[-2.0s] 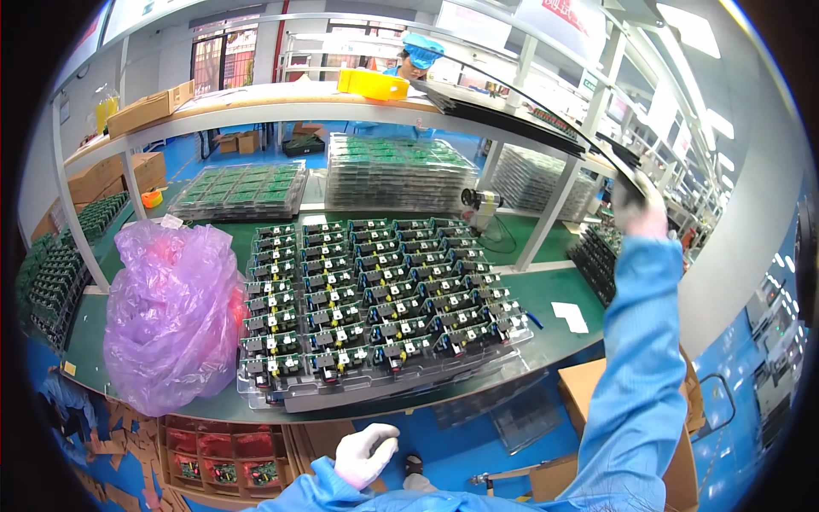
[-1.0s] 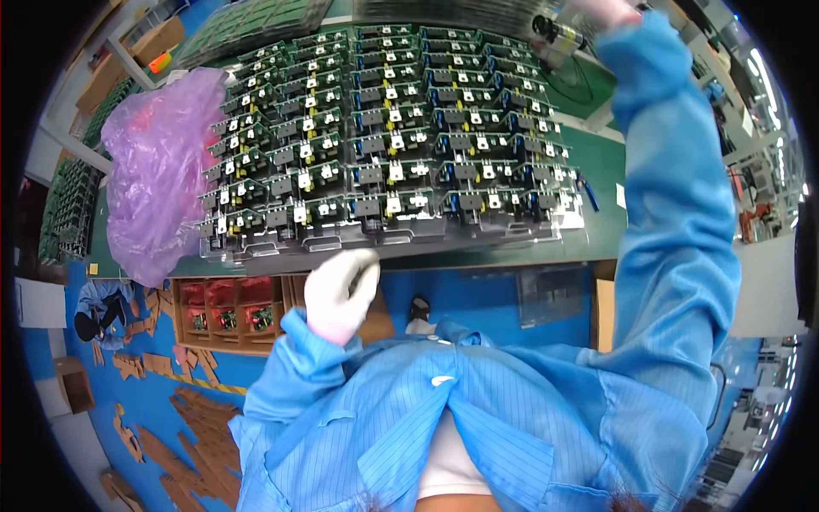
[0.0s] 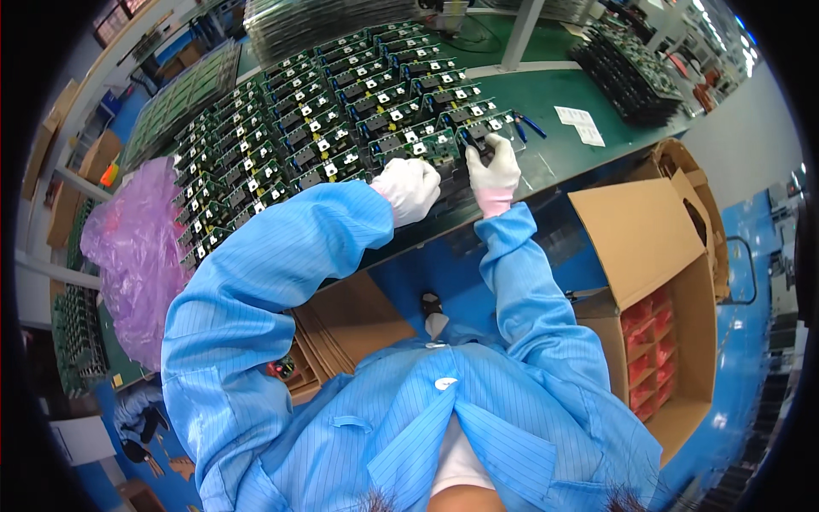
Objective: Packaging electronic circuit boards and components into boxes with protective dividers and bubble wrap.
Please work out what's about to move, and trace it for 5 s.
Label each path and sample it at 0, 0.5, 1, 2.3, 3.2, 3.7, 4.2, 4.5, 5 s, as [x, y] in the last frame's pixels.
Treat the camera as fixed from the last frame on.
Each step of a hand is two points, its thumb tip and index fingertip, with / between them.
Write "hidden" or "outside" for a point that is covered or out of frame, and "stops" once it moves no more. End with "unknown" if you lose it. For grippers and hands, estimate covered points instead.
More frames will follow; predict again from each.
green circuit board: [429, 154] [574, 223] [645, 337] [592, 328] stops
green circuit board: [486, 132] [671, 277] [653, 367] [614, 356] stops
green circuit board: [402, 138] [402, 138] [402, 138] [402, 138] [397, 138] [712, 267] [646, 309] [626, 308] hidden
green circuit board: [468, 113] [468, 113] [468, 113] [468, 113] [471, 115] [732, 311] [642, 338] [631, 338] hidden
left hand: [425, 189]/[423, 183] [538, 249]/[559, 227] [640, 327]/[646, 328] [652, 300]/[654, 297] [403, 173]/[395, 171] [684, 264]/[700, 265] [635, 305]/[639, 303] [617, 310]/[617, 305] [656, 341]/[650, 336]
right hand: [474, 151]/[491, 140] [668, 297]/[685, 292] [648, 380]/[653, 368] [673, 293]/[673, 285] [467, 138]/[476, 125] [713, 324]/[723, 314] [632, 349]/[637, 341] [622, 346]/[624, 341] [663, 310]/[658, 316]

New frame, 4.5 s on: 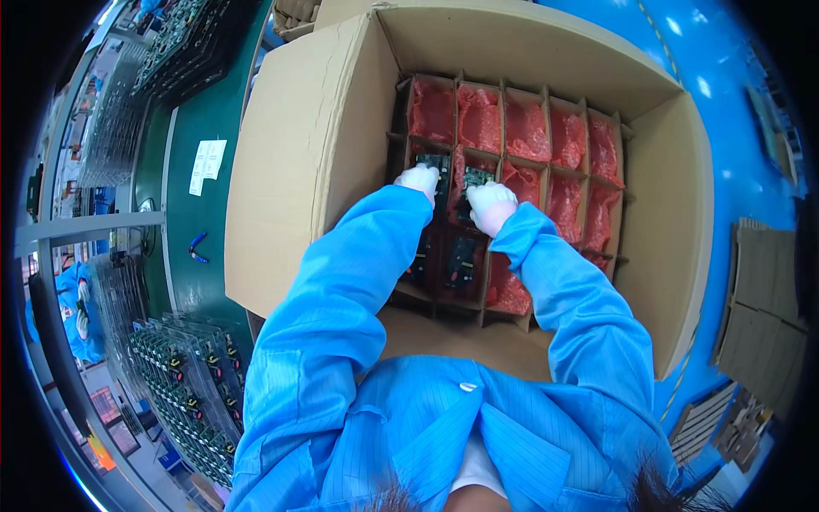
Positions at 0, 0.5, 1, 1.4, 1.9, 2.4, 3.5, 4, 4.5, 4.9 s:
green circuit board: [177, 415] [177, 415] [177, 415] [193, 395] [174, 390] [458, 310] [453, 247] hidden hidden hidden
green circuit board: [168, 364] [168, 364] [168, 364] [168, 364] [147, 391] [543, 209] [524, 198] hidden hidden hidden
green circuit board: hidden hidden [171, 408] hidden hidden hidden hidden hidden [181, 406] [186, 384]
left hand: [428, 189]/[425, 181] [477, 192]/[470, 188] [206, 398]/[202, 396] [213, 396]/[214, 398] [191, 406]/[191, 405] [431, 324]/[440, 307] [528, 300]/[526, 288] [333, 358]/[329, 347] [204, 410]/[202, 410] [202, 386]/[205, 389]
right hand: [479, 210]/[478, 197] [413, 181]/[428, 180] [174, 366]/[174, 354] [183, 373]/[181, 360] [169, 398]/[160, 378] [550, 236]/[550, 208] [507, 225]/[503, 212] [250, 256]/[249, 243] [176, 370]/[176, 351] [171, 371]/[173, 355]

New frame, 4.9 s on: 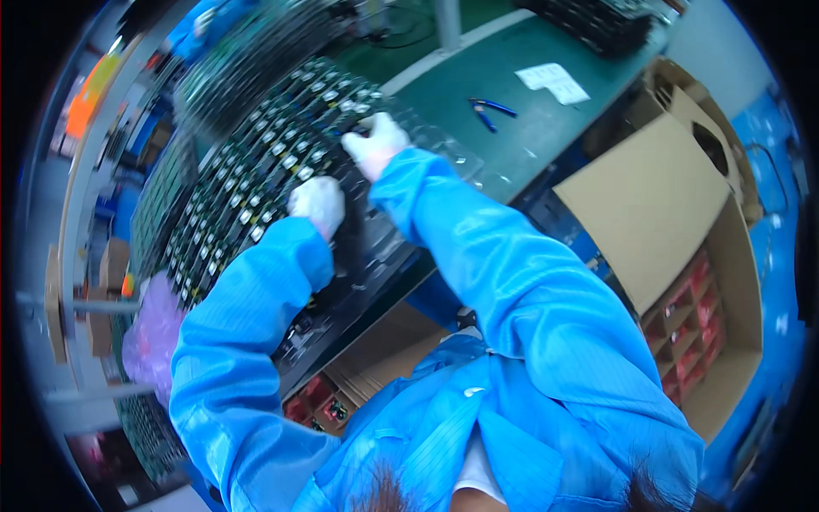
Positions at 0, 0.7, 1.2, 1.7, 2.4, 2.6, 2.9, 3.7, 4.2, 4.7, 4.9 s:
green circuit board: [311, 173] [385, 138] [698, 393] [661, 384] hidden hidden hidden hidden [658, 387] stops
green circuit board: [358, 118] [757, 318] [706, 358] [685, 352] hidden hidden hidden hidden [684, 357] stops
green circuit board: hidden hidden hidden hidden hidden hidden [307, 294] [298, 292] [608, 222] [729, 396] [711, 412]
green circuit board: [347, 108] [347, 108] [347, 108] [347, 108] [347, 108] [347, 108] [347, 108] [367, 85] [769, 308] [692, 369] [677, 368]
left hand: [328, 197]/[323, 202] [354, 186]/[384, 160] [673, 389]/[683, 384] [644, 395]/[641, 388] [690, 370]/[689, 364] [600, 292]/[606, 278] [326, 314]/[323, 308] [306, 332]/[303, 329] [599, 284]/[636, 270] [688, 388]/[696, 381] [666, 411]/[671, 405]
right hand: [352, 140]/[367, 132] [744, 336]/[751, 319] [698, 369]/[700, 361] [676, 356]/[678, 352] [709, 303]/[711, 296] [673, 230]/[670, 216] [416, 142]/[411, 134] [354, 109]/[370, 99] [764, 322]/[771, 306] [692, 381]/[694, 373] [674, 380]/[676, 374]

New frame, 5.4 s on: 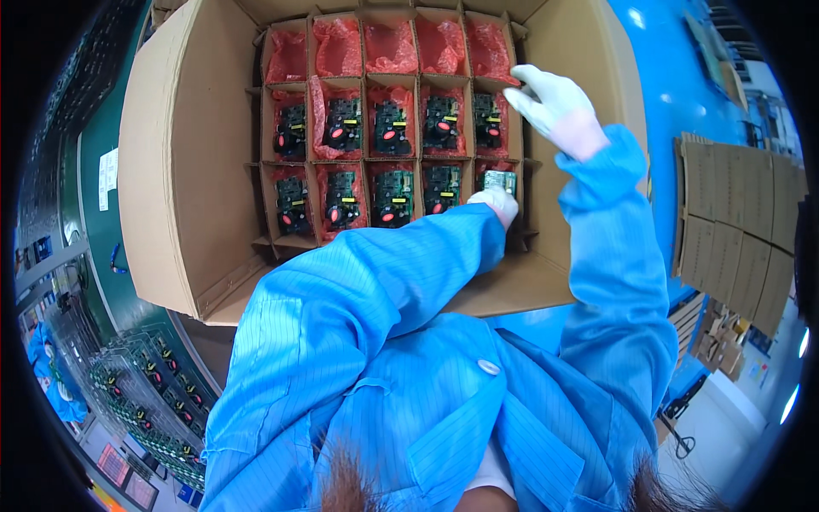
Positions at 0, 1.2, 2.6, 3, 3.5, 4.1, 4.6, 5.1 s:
green circuit board: [499, 187] hidden hidden [452, 237] hidden hidden hidden hidden
green circuit board: hidden hidden [116, 412] [160, 100] [295, 53] hidden hidden hidden
green circuit board: hidden hidden [59, 391] [226, 24] [326, 37] [336, 48] hidden hidden
left hand: [494, 214]/[494, 204] [177, 460]/[171, 460] [140, 437]/[129, 433] [157, 133]/[157, 108] [289, 66]/[290, 56] [320, 57]/[319, 53] [117, 283]/[108, 273] [189, 438]/[185, 437]
right hand: [515, 99]/[520, 79] [125, 353]/[119, 347] [75, 392]/[60, 361] [327, 29]/[322, 2] [351, 56]/[352, 45] [336, 75]/[337, 67] [110, 92]/[117, 85] [115, 384]/[116, 372]

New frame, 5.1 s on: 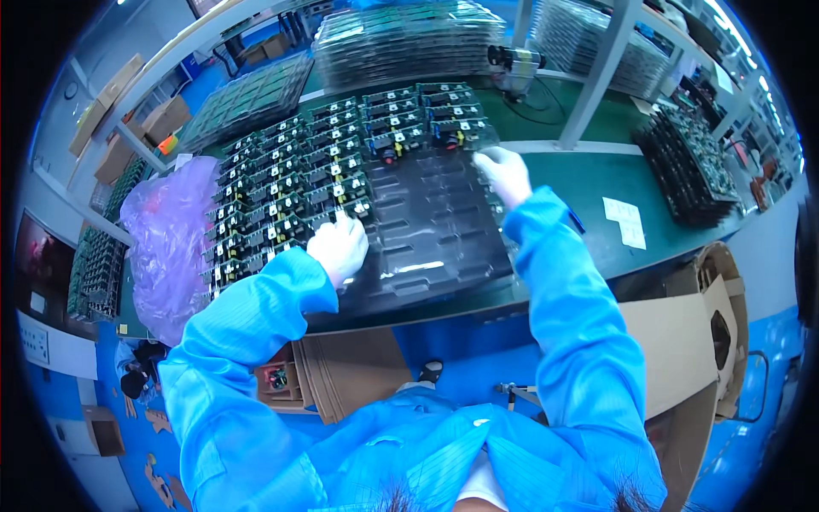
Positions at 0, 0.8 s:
green circuit board: [343, 212] [391, 196]
green circuit board: [461, 133] [574, 155]
left hand: [362, 251]/[360, 240] [359, 240]/[370, 226]
right hand: [481, 161]/[483, 163] [571, 173]/[576, 167]

